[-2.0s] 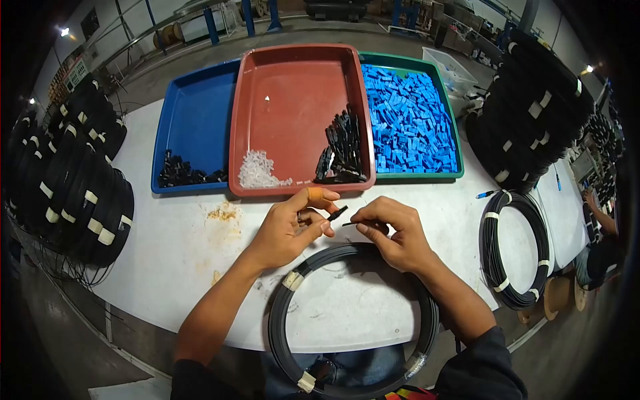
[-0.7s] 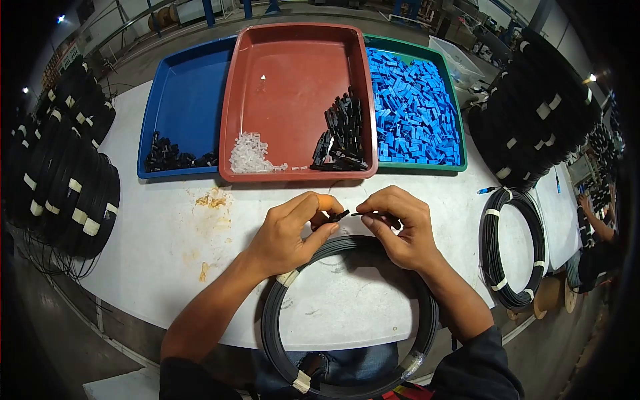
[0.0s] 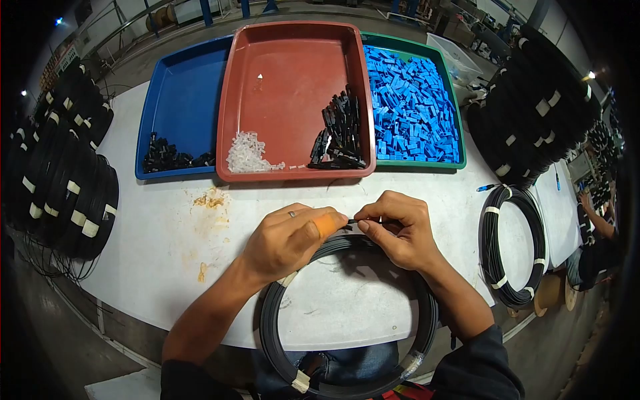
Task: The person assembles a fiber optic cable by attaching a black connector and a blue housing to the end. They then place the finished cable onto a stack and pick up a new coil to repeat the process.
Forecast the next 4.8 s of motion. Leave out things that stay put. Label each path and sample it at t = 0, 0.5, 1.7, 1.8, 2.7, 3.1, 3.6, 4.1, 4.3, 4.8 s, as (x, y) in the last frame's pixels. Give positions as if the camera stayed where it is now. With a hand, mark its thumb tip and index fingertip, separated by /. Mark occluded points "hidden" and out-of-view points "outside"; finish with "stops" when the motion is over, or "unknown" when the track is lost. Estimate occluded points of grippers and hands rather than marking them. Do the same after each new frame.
black fiber connector: (345, 222) (347, 223) (335, 217) (332, 215) (331, 225) (333, 228) (344, 230) (352, 234) stops
left hand: (336, 232)/(336, 217) (341, 242)/(343, 231) (336, 224)/(321, 214) (332, 222)/(315, 213) (333, 234)/(312, 236) (336, 236)/(313, 236) (349, 237)/(335, 228) (343, 242)/(340, 236) (345, 243)/(343, 237) (348, 243)/(345, 237)
right hand: (363, 224)/(360, 219) (366, 228)/(359, 219) (380, 234)/(361, 208) (382, 225)/(365, 204) (367, 226)/(373, 218) (364, 234)/(365, 228) (370, 237)/(366, 227) (375, 237)/(369, 226) (369, 234)/(365, 228) (369, 235)/(366, 225)

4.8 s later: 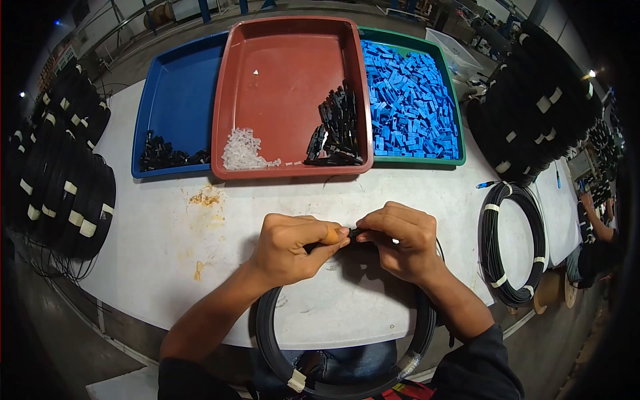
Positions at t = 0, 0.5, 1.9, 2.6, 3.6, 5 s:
black fiber connector: (351, 233) (350, 231) (354, 236) (335, 233) (332, 232) (348, 225)
left hand: (344, 242)/(341, 235) (342, 238)/(338, 236) (345, 245)/(346, 246) (340, 242)/(340, 224) (329, 236)/(326, 205) (255, 127)/(255, 124)
right hand: (365, 233)/(362, 223) (366, 233)/(362, 223) (359, 242)/(358, 231) (370, 237)/(357, 224) (373, 243)/(340, 226) (368, 228)/(358, 216)

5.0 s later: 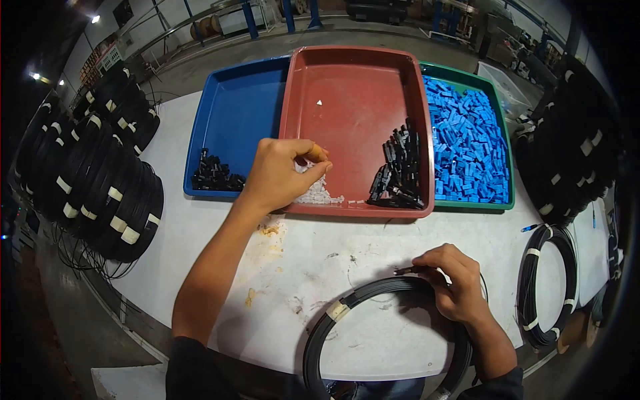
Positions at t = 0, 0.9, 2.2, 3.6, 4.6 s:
coiled black fiber optic cable: (388, 350) (393, 354) (393, 354) (393, 356) (401, 361)
black fiber connector: (408, 270) (409, 260) (407, 266) (404, 282) (398, 288)
small clear plastic cap: (326, 163) (387, 257) (396, 265) hidden hidden
left hand: (325, 165)/(324, 162) (382, 265)/(386, 253) (389, 270)/(390, 262) (390, 308)/(388, 291) (384, 329)/(387, 281)
right hand: (424, 274)/(418, 263) (426, 267)/(422, 255) (425, 273)/(420, 261) (423, 286)/(413, 280) (420, 289)/(412, 279)

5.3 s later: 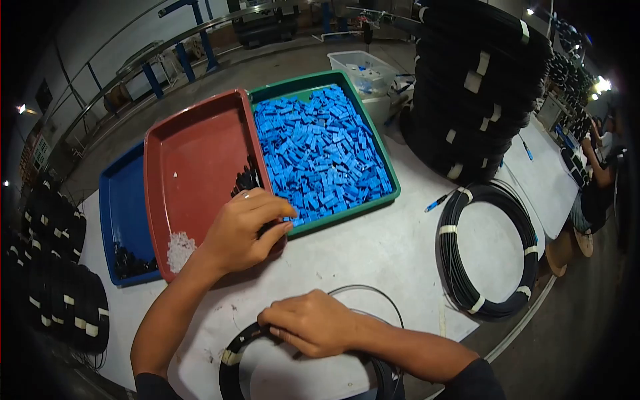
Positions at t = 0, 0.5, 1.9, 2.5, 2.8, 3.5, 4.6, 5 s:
coiled black fiber optic cable: (308, 375) (295, 366) (283, 389) stops
black fiber connector: (259, 326) (260, 326) (253, 318) (259, 315) (256, 313) (264, 303) (262, 304) (260, 306)
blue connector housing: hidden hidden (233, 317) (235, 319) (233, 315) (232, 307) (223, 304) (231, 308)
left hand: (286, 226)/(290, 218) (312, 172)/(311, 169) (249, 325)/(237, 313) (254, 327)/(237, 313) (249, 322)/(224, 306) (245, 315)/(226, 299) (219, 311)/(211, 294) (230, 316)/(220, 301)
right hand: (273, 332)/(268, 325) (274, 326)/(268, 321) (286, 325)/(253, 317) (295, 326)/(255, 317) (291, 323)/(252, 314) (279, 307)/(265, 293) (279, 304)/(270, 298) (278, 309)/(270, 299)

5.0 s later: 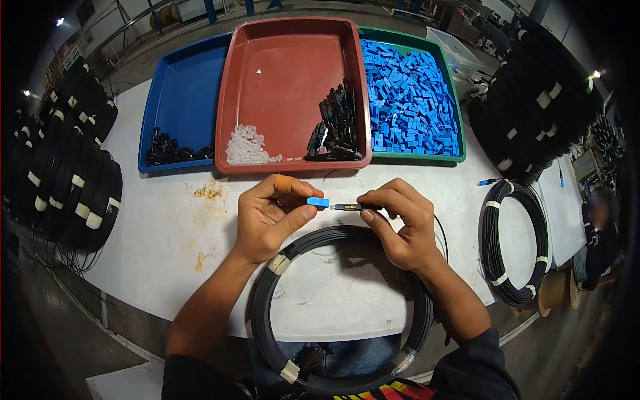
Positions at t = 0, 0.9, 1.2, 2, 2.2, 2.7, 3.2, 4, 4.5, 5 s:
black fiber connector: (348, 207) (348, 219) (347, 215) (340, 227) (342, 229) stops
blue connector housing: (318, 202) (333, 220) (330, 219) (320, 229) (322, 232) (324, 234) (327, 232) (328, 231) (330, 229) hidden
left hand: (312, 211)/(307, 192) (331, 231)/(328, 201) (329, 229)/(323, 199) (327, 237)/(320, 202) (328, 238)/(324, 206) (331, 240)/(332, 213) (334, 237)/(336, 195) (330, 239)/(331, 192) (330, 239)/(329, 195) (336, 238)/(336, 226)
right hand: (366, 214)/(364, 201) (357, 225)/(358, 211) (353, 217)/(365, 202) (368, 228)/(364, 225) (370, 230)/(367, 230) (372, 232)/(366, 231) (371, 232)/(364, 230) (368, 226)/(365, 226) (377, 229)/(370, 222) (364, 232)/(358, 222)

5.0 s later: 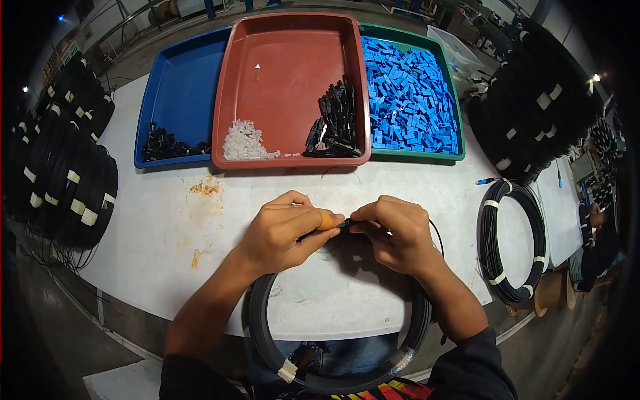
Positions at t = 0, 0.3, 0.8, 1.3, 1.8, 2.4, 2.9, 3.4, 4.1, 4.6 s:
left hand: (335, 235)/(335, 223) (336, 235)/(334, 226) (340, 240)/(338, 239) (344, 240)/(346, 238) (344, 241)/(341, 239) (345, 240)/(340, 240) (348, 243)/(342, 241) (347, 240)/(343, 238) (344, 235)/(336, 236) (342, 238)/(333, 239)
right hand: (364, 229)/(358, 219) (365, 228)/(360, 214) (360, 232)/(355, 220) (368, 236)/(360, 225) (364, 239)/(359, 227) (362, 239)/(357, 226) (358, 242)/(358, 234) (365, 233)/(359, 224) (361, 234)/(356, 222) (360, 229)/(358, 224)

